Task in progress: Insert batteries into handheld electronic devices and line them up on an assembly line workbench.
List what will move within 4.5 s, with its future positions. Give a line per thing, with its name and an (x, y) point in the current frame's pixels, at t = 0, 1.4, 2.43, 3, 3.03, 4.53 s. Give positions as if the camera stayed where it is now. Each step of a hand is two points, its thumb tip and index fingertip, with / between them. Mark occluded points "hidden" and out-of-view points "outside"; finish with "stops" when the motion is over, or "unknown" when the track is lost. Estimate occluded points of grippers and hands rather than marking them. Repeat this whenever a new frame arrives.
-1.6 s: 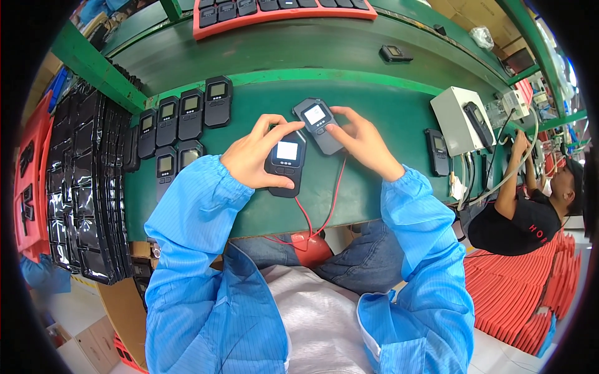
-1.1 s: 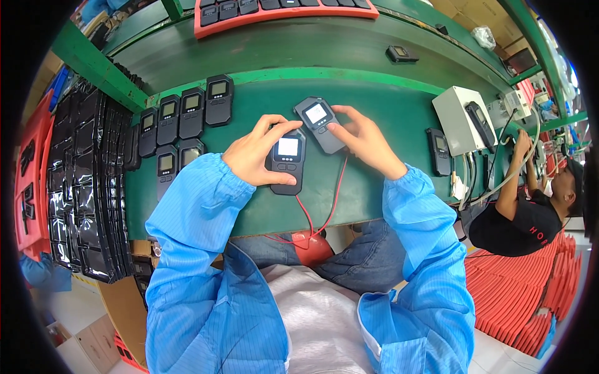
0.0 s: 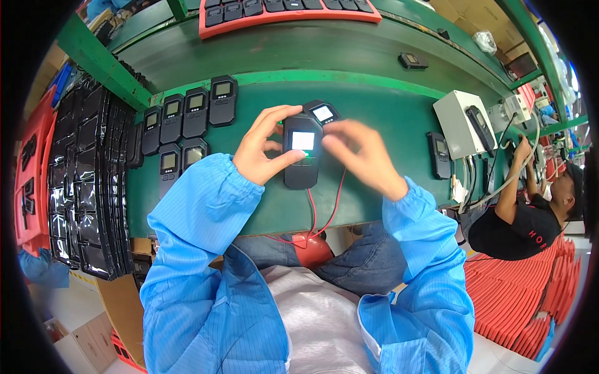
black handheld device with screen: (301, 151) (304, 159) (341, 117) (411, 51) stops
black handheld device with screen: (223, 100) (223, 100) (223, 100) (223, 100) (223, 100) (267, 113)
yellow and green battery pack with red wire: hidden hidden (291, 162) (291, 162) (291, 162) (324, 144)
left hand: (301, 161)/(300, 109) (278, 136)/(283, 126) (283, 127)/(285, 117) (274, 127)/(270, 107) (269, 124)/(263, 102) (285, 136)/(282, 133)
right hand: (327, 144)/(326, 128) (293, 188)/(302, 176) (355, 117)/(348, 122) (350, 120)/(344, 113) (346, 123)/(340, 116) (334, 153)/(312, 135)

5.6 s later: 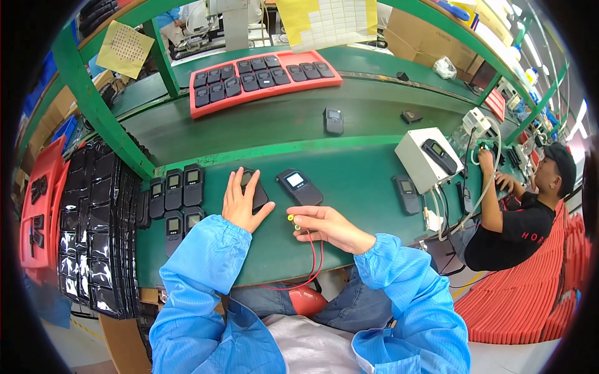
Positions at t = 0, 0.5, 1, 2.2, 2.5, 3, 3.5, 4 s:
black handheld device with screen: (254, 190) (247, 184) (259, 188) (267, 205) (275, 220) (270, 214) (250, 196) (251, 192)
left hand: (268, 203)/(255, 174) (252, 198)/(245, 174) (250, 196)/(249, 163) (289, 234)/(251, 180) (296, 245)/(262, 194) (287, 230)/(285, 209) (259, 198)/(258, 190) (259, 193)/(261, 190)
right hand: (296, 220)/(289, 211) (300, 221)/(289, 211) (302, 214)/(295, 201) (290, 237)/(291, 198) (298, 234)/(289, 208) (289, 239)/(285, 219) (310, 202)/(307, 195) (309, 203)/(312, 178)

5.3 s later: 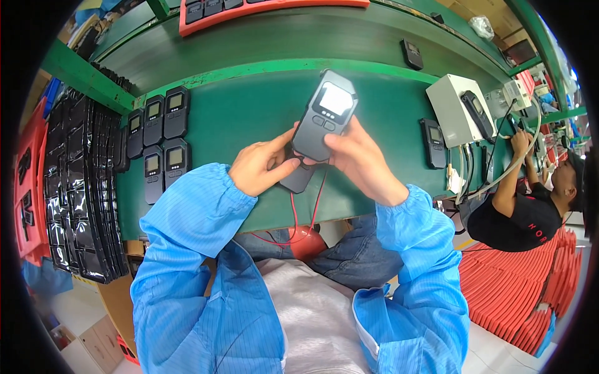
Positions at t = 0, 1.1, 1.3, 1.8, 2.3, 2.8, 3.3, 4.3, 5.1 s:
black handheld device with screen: (325, 117) (300, 145) (297, 144) (229, 118) (233, 117) (235, 116) (240, 116) (249, 119) (249, 119)
black handheld device with screen: (298, 175) (328, 183) (328, 183) (328, 183) (328, 183) (324, 165) stops
left hand: (292, 168)/(293, 128) (295, 157)/(297, 130) (282, 140)/(287, 129) (220, 103)/(236, 116) (220, 103)/(237, 113) (224, 102)/(238, 113) (230, 102)/(243, 111) (239, 102)/(252, 113) (239, 103)/(251, 113)
right hand: (332, 130)/(317, 108) (307, 157)/(294, 133) (305, 158)/(295, 130) (309, 151)/(301, 125) (300, 196)/(287, 150) (311, 171)/(297, 139) (309, 166)/(298, 134) (308, 161)/(299, 134) (311, 157)/(299, 136)

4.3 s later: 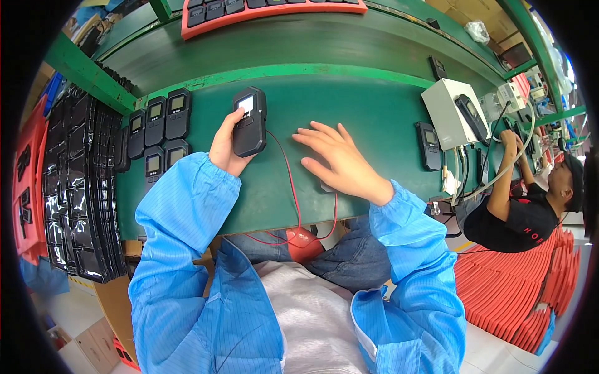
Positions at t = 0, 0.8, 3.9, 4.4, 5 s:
black handheld device with screen: (249, 122) (249, 122) (255, 124) (274, 129) (291, 154)
left hand: (239, 105)/(251, 116) (239, 106)/(251, 116) (246, 111)/(260, 113) (265, 126)/(272, 111) (285, 157)/(293, 132)
right hand: (307, 163)/(297, 137) (309, 159)/(298, 139) (307, 164)/(298, 144) (312, 150)/(303, 123) (291, 168)/(286, 162)

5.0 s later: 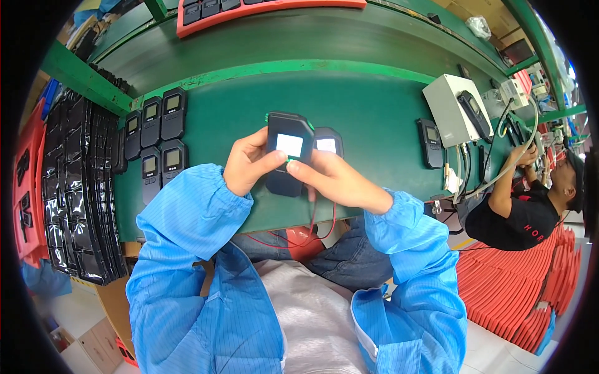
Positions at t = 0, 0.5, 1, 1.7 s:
black handheld device with screen: (287, 154) (288, 169) (244, 79) (280, 41)
left hand: (283, 156)/(291, 130) (279, 160)/(288, 142) (239, 60)/(247, 66) (192, 158)/(175, 138)
right hand: (289, 168)/(284, 161) (275, 197)/(280, 161) (288, 173)/(277, 145) (275, 199)/(260, 168)

